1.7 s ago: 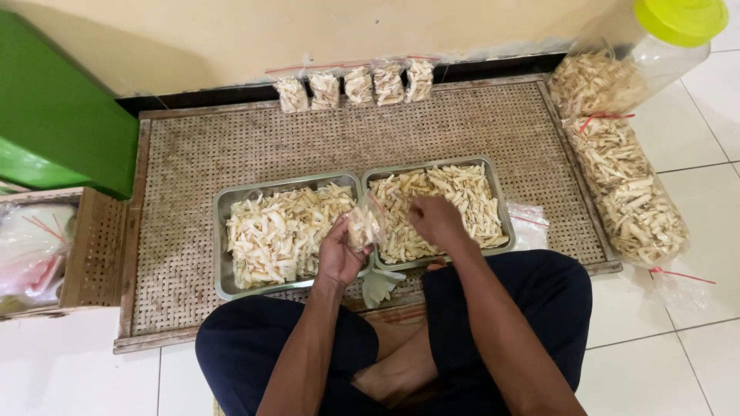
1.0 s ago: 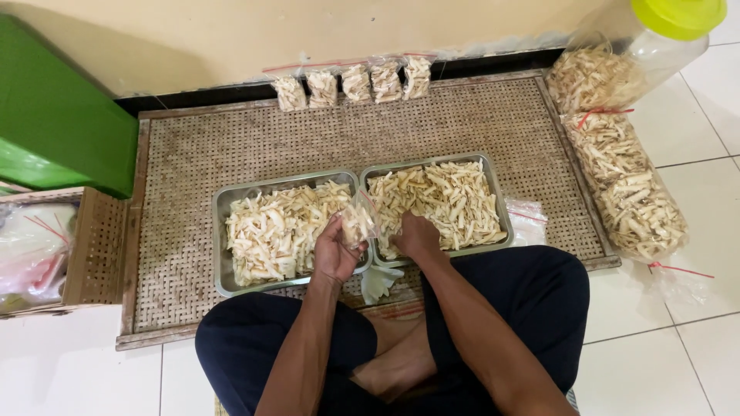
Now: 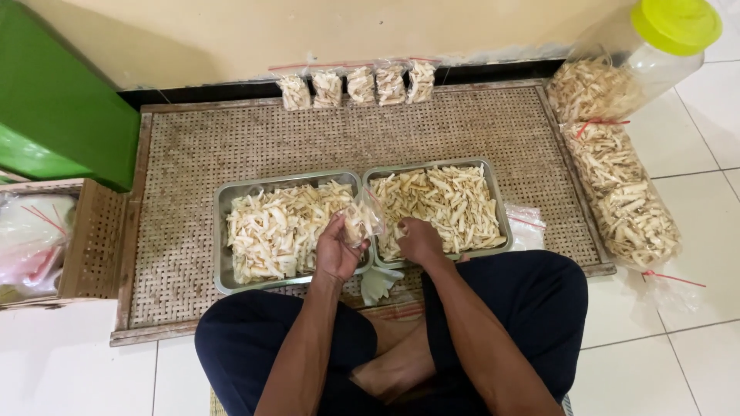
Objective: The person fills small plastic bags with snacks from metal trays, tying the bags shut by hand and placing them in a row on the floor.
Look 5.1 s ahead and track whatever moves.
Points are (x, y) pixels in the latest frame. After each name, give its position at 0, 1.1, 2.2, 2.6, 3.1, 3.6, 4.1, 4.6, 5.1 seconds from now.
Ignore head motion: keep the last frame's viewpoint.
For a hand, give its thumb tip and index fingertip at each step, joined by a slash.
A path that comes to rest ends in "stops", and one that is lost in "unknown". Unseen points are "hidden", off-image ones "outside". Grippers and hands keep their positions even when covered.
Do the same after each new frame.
right hand: (402, 242)/(401, 228) (380, 212)/(375, 209) (377, 210)/(375, 208) (376, 218)/(370, 219) (370, 217)/(371, 216) (372, 230)/(387, 223) (383, 221)/(383, 222) (401, 200)/(400, 193) (404, 228)/(405, 232)

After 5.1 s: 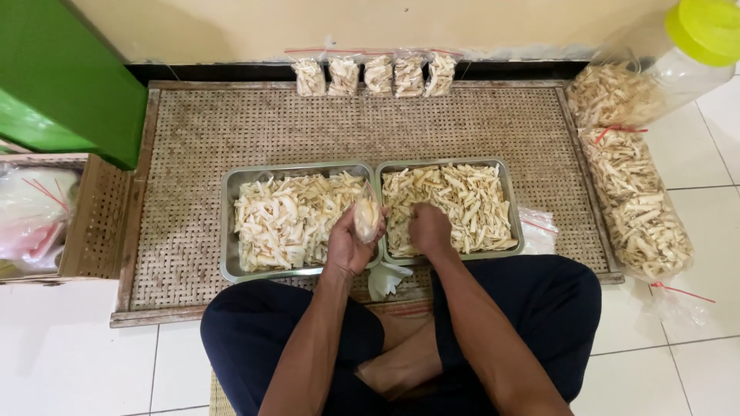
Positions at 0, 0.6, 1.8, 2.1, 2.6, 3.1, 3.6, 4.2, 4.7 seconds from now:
small clear zip bag of snack sticks: (367, 217) (382, 215) stops
left hand: (352, 201)/(368, 200) (357, 203)/(366, 197) (360, 203)/(370, 199) (363, 204)/(372, 201) (362, 204)/(371, 201) (361, 200)/(371, 192) (419, 234)/(380, 191) (411, 226)/(370, 197) (410, 229)/(379, 202)
right hand: (415, 221)/(416, 225) (436, 194)/(435, 187) (410, 209)/(402, 206) (404, 195)/(398, 197) (396, 208)/(395, 210) (400, 214)/(399, 218) (400, 217)/(400, 218) (425, 215)/(428, 214) (423, 230)/(426, 219)

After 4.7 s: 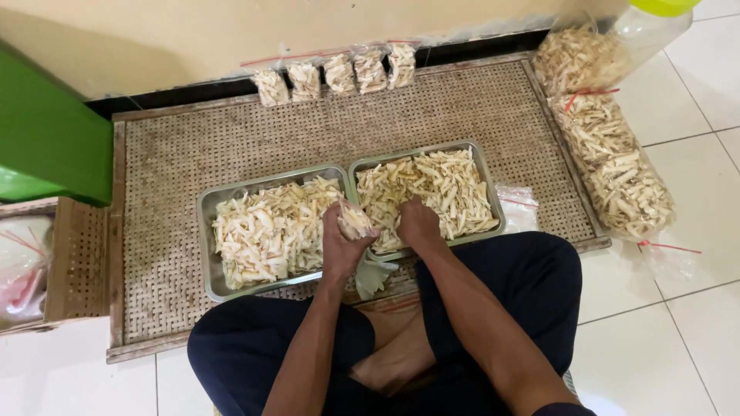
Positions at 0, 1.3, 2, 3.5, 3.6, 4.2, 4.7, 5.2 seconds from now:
right hand: (403, 227)/(405, 216) (357, 221)/(351, 215) (389, 230)/(395, 224) (387, 240)/(394, 222) (387, 232)/(392, 222) (385, 203)/(387, 188) (355, 227)/(354, 229) (395, 238)/(404, 225)

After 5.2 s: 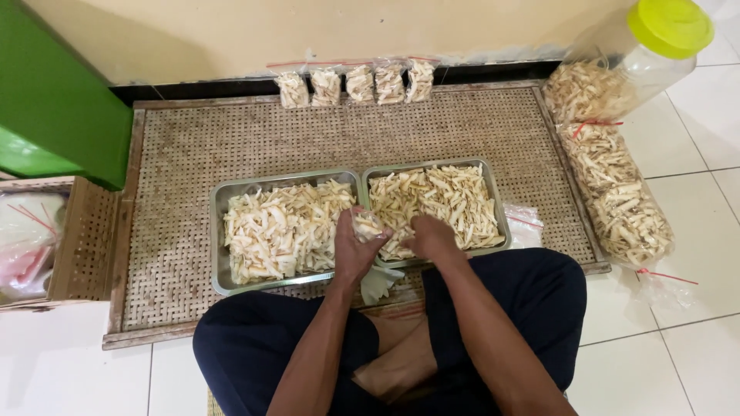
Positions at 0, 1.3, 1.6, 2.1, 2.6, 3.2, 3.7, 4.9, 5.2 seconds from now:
small clear zip bag of snack sticks: (368, 226) (371, 226) (368, 226) (367, 226) (367, 216) (362, 211) (355, 203) stops
left hand: (396, 231)/(364, 208) (396, 235)/(365, 210) (395, 235)/(365, 208) (388, 233)/(365, 208) (400, 230)/(359, 200) (351, 216)/(350, 206) (336, 215)/(335, 206) stops
right hand: (405, 245)/(414, 233) (384, 215)/(385, 204) (380, 222)/(378, 215) (378, 227)/(376, 226) (386, 219)/(389, 225) (381, 209)/(380, 205) (407, 242)/(417, 247) (377, 289)/(373, 278) (387, 269)/(384, 267)

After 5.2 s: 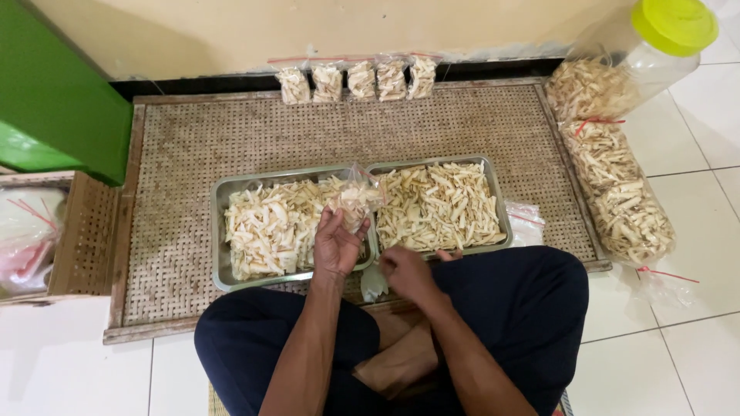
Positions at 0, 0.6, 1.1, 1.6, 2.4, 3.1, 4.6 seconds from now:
small clear zip bag of snack sticks: (357, 196) (353, 200) (360, 205) (362, 207) (368, 213) (383, 224) (420, 204)
pale snack piece: hidden hidden (405, 181) (378, 199) hidden hidden hidden
left hand: (338, 211)/(334, 203) (336, 208)/(331, 193) (343, 214)/(335, 196) (346, 214)/(338, 197) (368, 228)/(356, 203) (372, 215)/(385, 204) (396, 193)/(393, 190)
right hand: (387, 267)/(384, 265) (411, 236)/(413, 241) (410, 191)/(410, 176) (384, 193)/(381, 193) (382, 202)/(382, 201) (394, 211)/(392, 212) (434, 178)/(432, 187)

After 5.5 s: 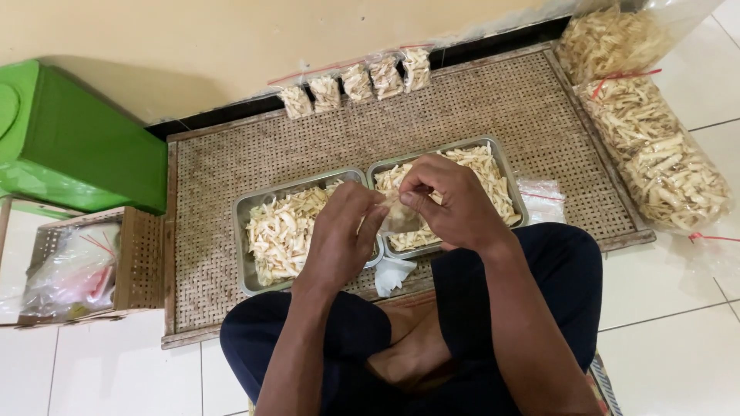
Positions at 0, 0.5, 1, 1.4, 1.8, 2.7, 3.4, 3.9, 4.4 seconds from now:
small clear zip bag of snack sticks: (399, 214) (405, 213) (392, 208) (366, 213) (323, 178) (315, 98) (267, 64) stops
left hand: (388, 207)/(385, 202) (394, 206)/(389, 206) (375, 210)/(371, 217) (371, 218)/(368, 224) (344, 216)/(336, 205) (399, 288)/(392, 281) unknown
right hand: (400, 193)/(404, 200) (399, 198)/(402, 204) (401, 196)/(411, 205) (388, 236)/(393, 184) (388, 221)/(393, 197) (361, 129)/(371, 111) (405, 173)/(403, 155) (450, 174)/(454, 167) (437, 214)/(438, 214)

